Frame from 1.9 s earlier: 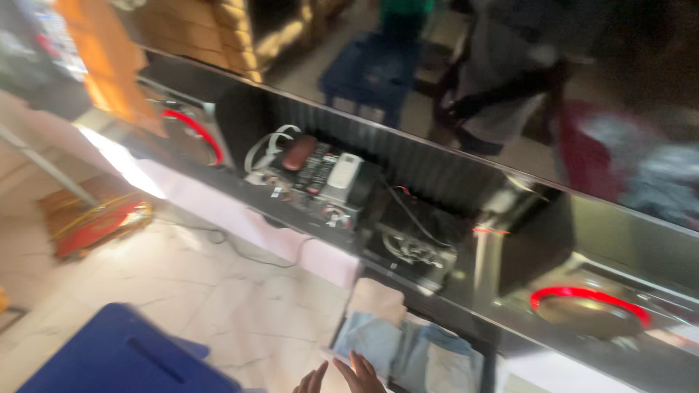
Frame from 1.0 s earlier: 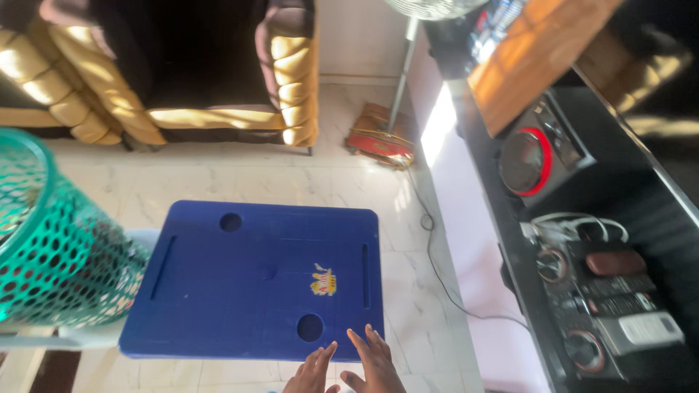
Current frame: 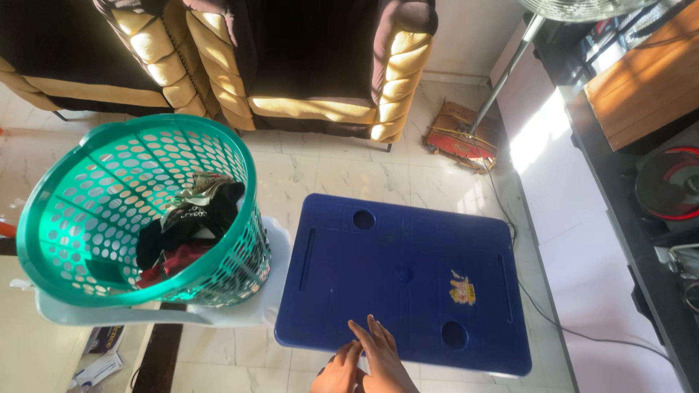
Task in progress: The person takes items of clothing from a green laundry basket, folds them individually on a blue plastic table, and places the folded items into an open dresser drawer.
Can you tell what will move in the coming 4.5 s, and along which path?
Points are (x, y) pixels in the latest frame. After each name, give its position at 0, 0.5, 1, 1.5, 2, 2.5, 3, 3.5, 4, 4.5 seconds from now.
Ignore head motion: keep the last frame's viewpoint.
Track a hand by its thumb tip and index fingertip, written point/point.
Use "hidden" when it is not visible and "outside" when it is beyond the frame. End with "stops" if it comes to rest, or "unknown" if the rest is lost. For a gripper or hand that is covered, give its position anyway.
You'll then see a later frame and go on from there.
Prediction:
black long-sleeved top: (197, 222) (197, 222) (197, 222) (211, 212) (188, 211) (173, 238) (238, 236) (435, 251) (404, 259) (372, 253)
left hand: (360, 375)/(355, 339) (307, 312)/(305, 272) (181, 256)/(179, 218) (176, 245)/(181, 227) (166, 237)/(173, 193) (150, 233)/(159, 231) (203, 195)/(215, 217) (450, 187)/(460, 204) (366, 220)/(366, 213) (347, 226)/(352, 230)
right hand: (359, 374)/(353, 322) (296, 293)/(294, 248) (160, 234)/(173, 214) (208, 237)/(225, 217) (196, 227)/(200, 229) (200, 231)/(190, 224) (336, 243)/(329, 249) (520, 243)/(509, 240) (463, 250)/(451, 247) (397, 218)/(390, 217)

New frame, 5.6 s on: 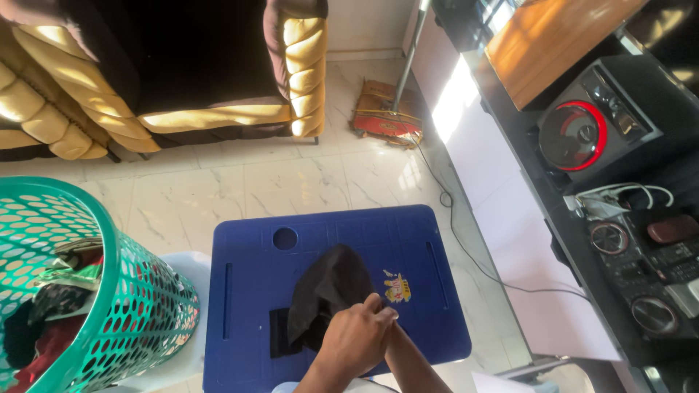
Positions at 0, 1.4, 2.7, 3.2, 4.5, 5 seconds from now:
black long-sleeved top: (325, 295) (338, 320) (332, 328) (338, 327) stops
left hand: (390, 325)/(390, 313) (343, 297)/(343, 281) (326, 322)/(323, 311) (329, 320)/(326, 305) (328, 322)/(338, 308) (308, 295)/(333, 297)
right hand: (344, 280)/(335, 277) (342, 291)/(336, 278) (341, 316)/(339, 300) (349, 310)/(344, 297) (340, 311)/(338, 300) (334, 301)/(336, 288)

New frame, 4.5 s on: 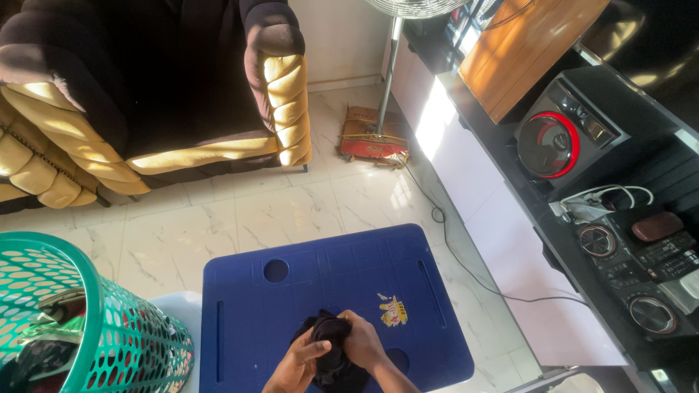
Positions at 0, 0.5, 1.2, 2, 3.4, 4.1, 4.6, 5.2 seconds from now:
black long-sleeved top: (333, 349) (334, 347) (331, 334) (312, 340) (332, 355) (332, 347) stops
left hand: (328, 347)/(337, 332) (305, 321)/(330, 321) (305, 361)/(303, 340) (279, 331)/(286, 312) (321, 359)/(333, 342) (329, 365)/(323, 333) (331, 358)/(323, 333) (327, 365)/(334, 346)
right hand: (339, 335)/(337, 323) (331, 325)/(333, 311) (384, 288)/(398, 253) (334, 342)/(345, 290) (342, 342)/(343, 337) (338, 342)/(336, 336) (344, 343)/(338, 336) (346, 343)/(342, 336)

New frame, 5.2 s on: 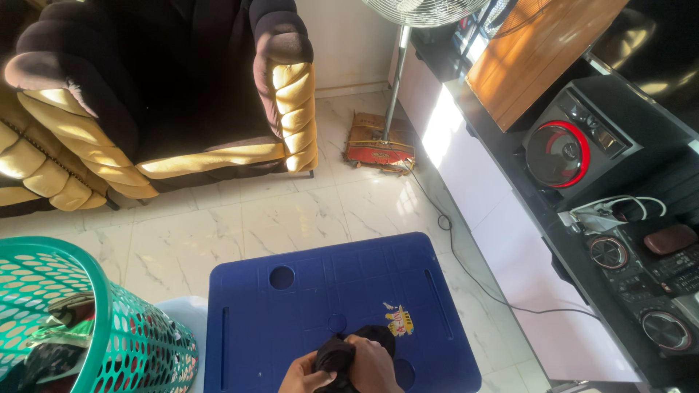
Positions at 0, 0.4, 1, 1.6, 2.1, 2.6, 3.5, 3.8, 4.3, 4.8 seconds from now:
black long-sleeved top: (341, 358) (337, 359) (333, 353) (337, 351) (356, 334) (329, 329) (341, 331) (334, 279) (316, 286) (302, 319)
left hand: (330, 375)/(337, 356) (312, 361)/(311, 354) (310, 338)/(329, 332) (259, 365)/(260, 367) (386, 369)/(396, 358) (254, 336)/(266, 347) (333, 294)/(325, 319) (308, 254)/(321, 273) (291, 290)/(314, 274) (333, 332)/(338, 338)
right hand: (349, 353)/(346, 346) (347, 360)/(324, 349) (378, 319)/(349, 325) (513, 253)/(504, 245) (332, 343)/(325, 340) (383, 288)/(377, 292) (368, 291)/(370, 281) (347, 336)/(350, 330) (329, 325)/(338, 303) (342, 323)/(321, 298)

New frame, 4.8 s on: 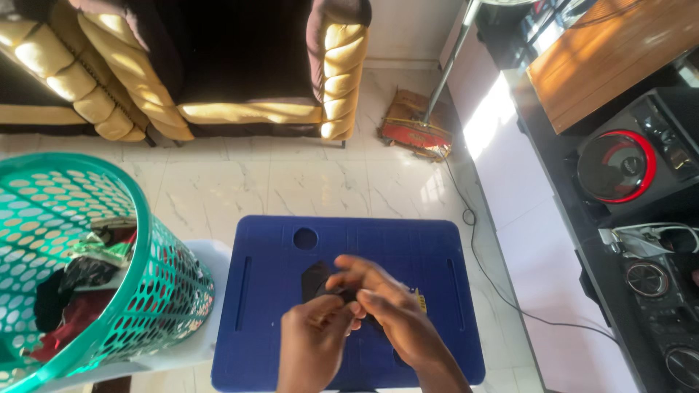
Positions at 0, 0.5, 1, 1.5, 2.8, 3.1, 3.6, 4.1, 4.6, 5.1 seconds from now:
black long-sleeved top: (325, 287) (357, 345) (337, 349) (341, 261) (296, 323) (305, 313) (309, 286) (324, 215) (342, 277) (345, 293)
left hand: (353, 305)/(357, 312) (332, 381)/(333, 376) (253, 358)/(244, 351) (266, 275)/(276, 269) (286, 337)/(261, 346) (259, 337)/(247, 321) (206, 318)/(214, 295) (208, 170)/(207, 155) (298, 342)/(309, 325) (343, 277)/(336, 271)
right hand: (366, 298)/(347, 270) (361, 287)/(366, 277) (427, 383)/(424, 366) (489, 237)/(474, 220) (328, 309)/(318, 311) (391, 269)/(388, 272) (448, 240)/(445, 245) (449, 182)/(450, 171) (428, 301)/(424, 297) (415, 333)/(424, 334)

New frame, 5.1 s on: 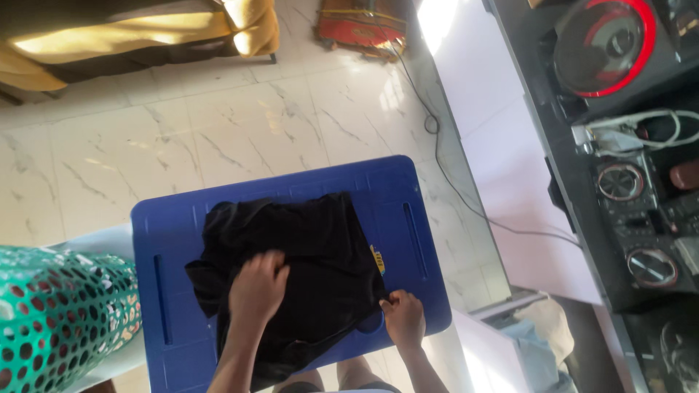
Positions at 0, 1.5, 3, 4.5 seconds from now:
black long-sleeved top: (295, 278) (312, 267) (300, 251) (303, 257)
left hand: (287, 268)/(278, 260) (294, 369)/(286, 354) (190, 258)/(176, 263) (260, 310)/(265, 303)
right hand: (381, 302)/(391, 300) (402, 314)/(400, 311) (320, 303)/(310, 280) (412, 287)/(415, 277)

